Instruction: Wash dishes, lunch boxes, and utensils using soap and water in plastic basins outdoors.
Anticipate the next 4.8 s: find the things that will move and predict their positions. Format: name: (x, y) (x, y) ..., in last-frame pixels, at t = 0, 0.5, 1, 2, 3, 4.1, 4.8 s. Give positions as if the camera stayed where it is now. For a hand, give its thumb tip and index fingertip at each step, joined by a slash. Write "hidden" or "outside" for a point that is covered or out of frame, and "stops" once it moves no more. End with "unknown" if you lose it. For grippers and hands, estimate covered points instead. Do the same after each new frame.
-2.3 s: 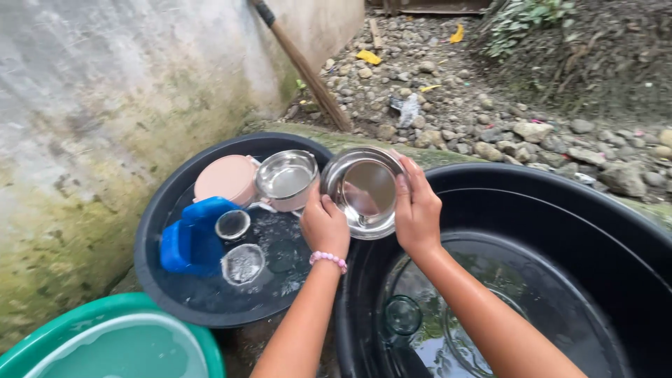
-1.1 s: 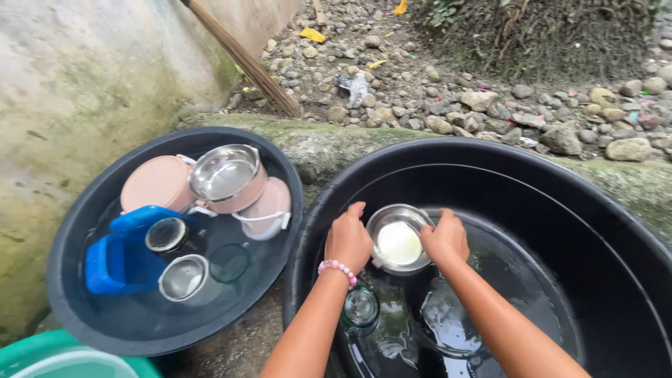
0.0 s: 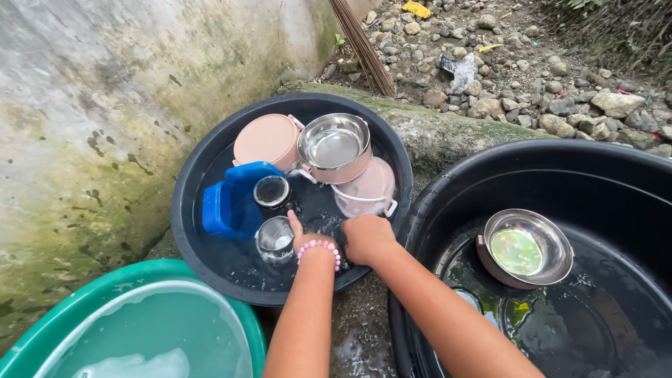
pink lunch bowl with steel lining: (525, 249) (525, 249) (526, 241) (518, 225) (490, 270) stops
clear drinking glass: (332, 230) (323, 223) (318, 221) (321, 227) (314, 221) (313, 213) (326, 225)
left hand: (336, 245)/(327, 239) (334, 250)/(326, 242) (327, 244)/(326, 235) (326, 255)/(321, 247) (335, 239)/(328, 245) (334, 222)/(328, 225) (314, 225)/(313, 224)
right hand: (352, 247)/(352, 237) (428, 198)/(430, 177) (492, 268)/(495, 261) (515, 229)/(517, 236) (344, 220)/(339, 211) (340, 208)/(341, 219) (321, 213)/(328, 202)

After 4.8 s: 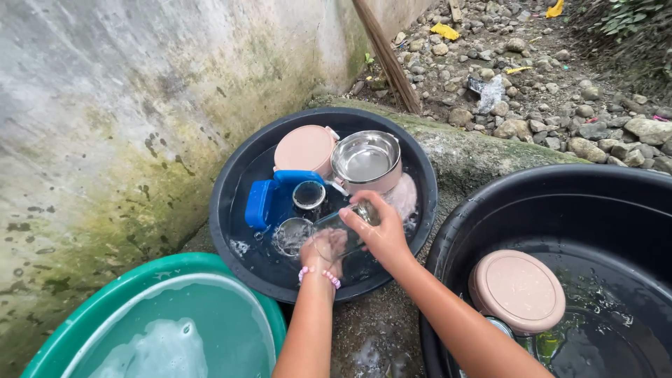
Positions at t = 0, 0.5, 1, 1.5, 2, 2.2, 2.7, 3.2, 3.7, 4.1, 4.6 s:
clear drinking glass: (345, 227) (350, 235) (561, 206) (588, 287) stops
stainless steel cup: (293, 236) (293, 236) (297, 229) (301, 222) (337, 198) (350, 206) (330, 196) (319, 213) (347, 220) stops
white plastic cup: hidden hidden hidden hidden (338, 216) (351, 228) (316, 229) (285, 229) stops
left hand: (331, 228)/(331, 226) (327, 204)/(355, 219) (319, 213)/(309, 218) (318, 233)/(314, 236) (347, 216)/(347, 207) (356, 228)/(355, 219) (352, 229)/(338, 208) (300, 194)/(294, 221) (347, 245)/(344, 234) (349, 239)/(353, 233) (351, 245)/(352, 238)
right hand: (344, 214)/(350, 204) (369, 214)/(369, 211) (566, 198)/(582, 199) (594, 236)/(631, 240) (374, 206)/(365, 207) (371, 198)/(355, 210) (337, 196)/(351, 196) (343, 201)/(345, 212) (354, 192)/(353, 197) (358, 194)/(360, 196) (364, 202)/(375, 204)

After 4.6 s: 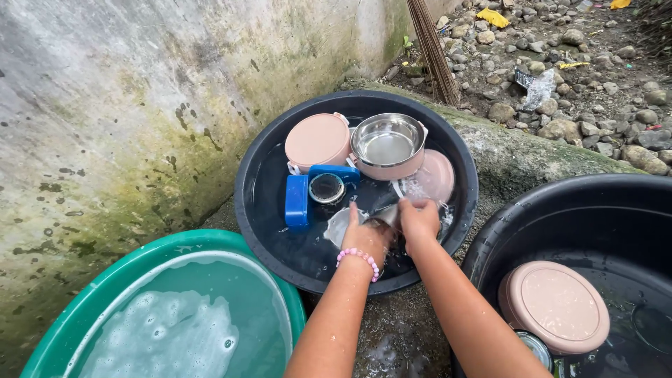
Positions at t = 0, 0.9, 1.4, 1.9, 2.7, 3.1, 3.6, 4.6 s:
stainless steel cup: (382, 222) (357, 233) (365, 221) (387, 201) (375, 209) (373, 222) (363, 230) (367, 212)
left hand: (383, 245)/(384, 238) (368, 263)/(363, 241) (370, 237)/(373, 233) (379, 222)/(374, 216) (368, 248)/(361, 244) (358, 249)/(356, 247) (355, 250)/(348, 241) (362, 227)/(367, 226)
right hand: (401, 201)/(412, 204) (378, 219)/(376, 225) (390, 210)/(390, 217) (408, 184)/(398, 183) (376, 200)/(396, 179) (373, 212)/(397, 211) (378, 210)/(398, 226) (389, 188)/(389, 202)

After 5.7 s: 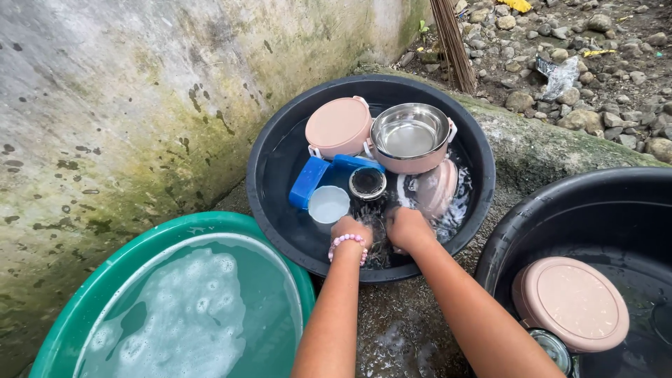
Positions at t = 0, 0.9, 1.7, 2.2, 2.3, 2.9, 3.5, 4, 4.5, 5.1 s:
stainless steel cup: (375, 227) (401, 194) outside outside stops
white plastic cup: (329, 205) (329, 205) (329, 205) (329, 205) (329, 205) (321, 212) (350, 219) (357, 222) (408, 215) (411, 212)
left hand: (364, 227)/(358, 233) (377, 217)/(381, 206) (382, 219)/(373, 228) (388, 205)/(379, 214) (393, 201)/(385, 210) (361, 192)/(347, 195) (372, 246)/(363, 233) (373, 245)/(365, 249) (412, 251)/(416, 234) (438, 246)/(438, 208)
right hand: (393, 225)/(393, 220) (407, 174)/(413, 165) outside (660, 279)/outside (615, 254)/(636, 231) (381, 262)/(376, 251) (387, 246)/(387, 236) (391, 233)/(390, 232) (431, 187)/(422, 197) (439, 183)/(422, 190)

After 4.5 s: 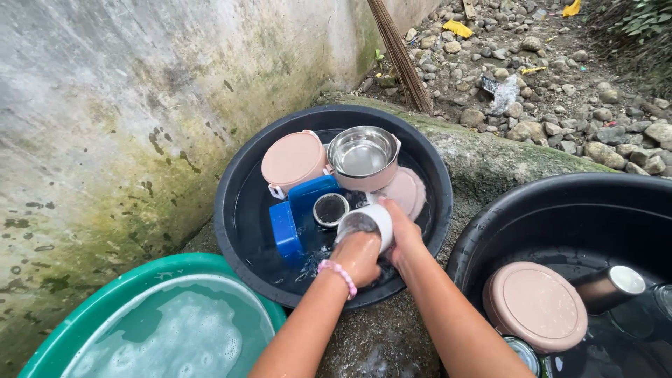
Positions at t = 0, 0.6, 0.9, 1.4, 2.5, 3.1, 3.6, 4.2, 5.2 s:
white plastic cup: (366, 227) (367, 223) (363, 233) (353, 258) (374, 215) (602, 240) (628, 324) (606, 304) (621, 312)
black tumbler with steel rim: (331, 211) (331, 211) (331, 211) (331, 211) (331, 211) (331, 211) (331, 211) (351, 209) (343, 237)
left hand: (372, 259)/(375, 243) (389, 251)/(388, 217) (363, 256)/(367, 247) (359, 249)/(339, 248) (353, 236)/(359, 243) (372, 246)/(360, 232) (375, 254)/(370, 243) (365, 244)/(362, 225) (335, 242)/(323, 221)
right hand: (382, 199)/(377, 209) (387, 195)/(375, 203) (377, 203)/(376, 216) (358, 239)/(356, 241) (366, 215)/(381, 173) (641, 208)/(602, 210) (609, 327)/(633, 282) (591, 317)/(616, 272) (376, 253)/(381, 235)

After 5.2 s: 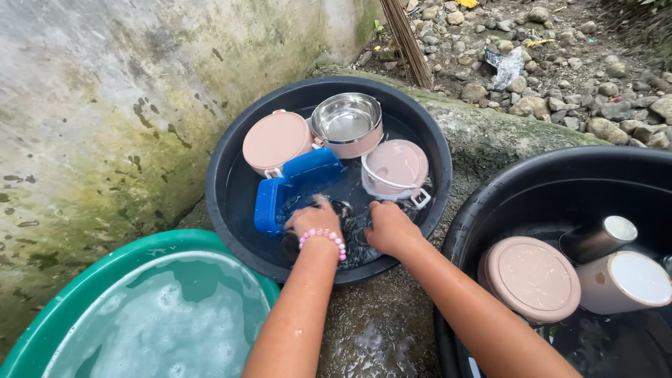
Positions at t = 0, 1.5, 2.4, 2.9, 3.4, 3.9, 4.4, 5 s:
black tumbler with steel rim: (334, 215) (346, 212) (350, 205) (355, 182) (357, 181) (358, 201) (347, 216) (344, 208)
left hand: (326, 220)/(313, 198) (337, 241)/(333, 195) (348, 245)/(325, 198) (359, 203)/(337, 173) (315, 203)/(328, 198) (312, 181)/(334, 189) (348, 214)/(310, 207) (361, 221)/(311, 189)
right hand: (367, 232)/(372, 213) (352, 245)/(346, 233) (385, 196)/(379, 190) (386, 166)/(352, 192) (370, 153)/(376, 145) (375, 177)/(386, 175) (371, 225)/(368, 212) (368, 237)/(370, 216)

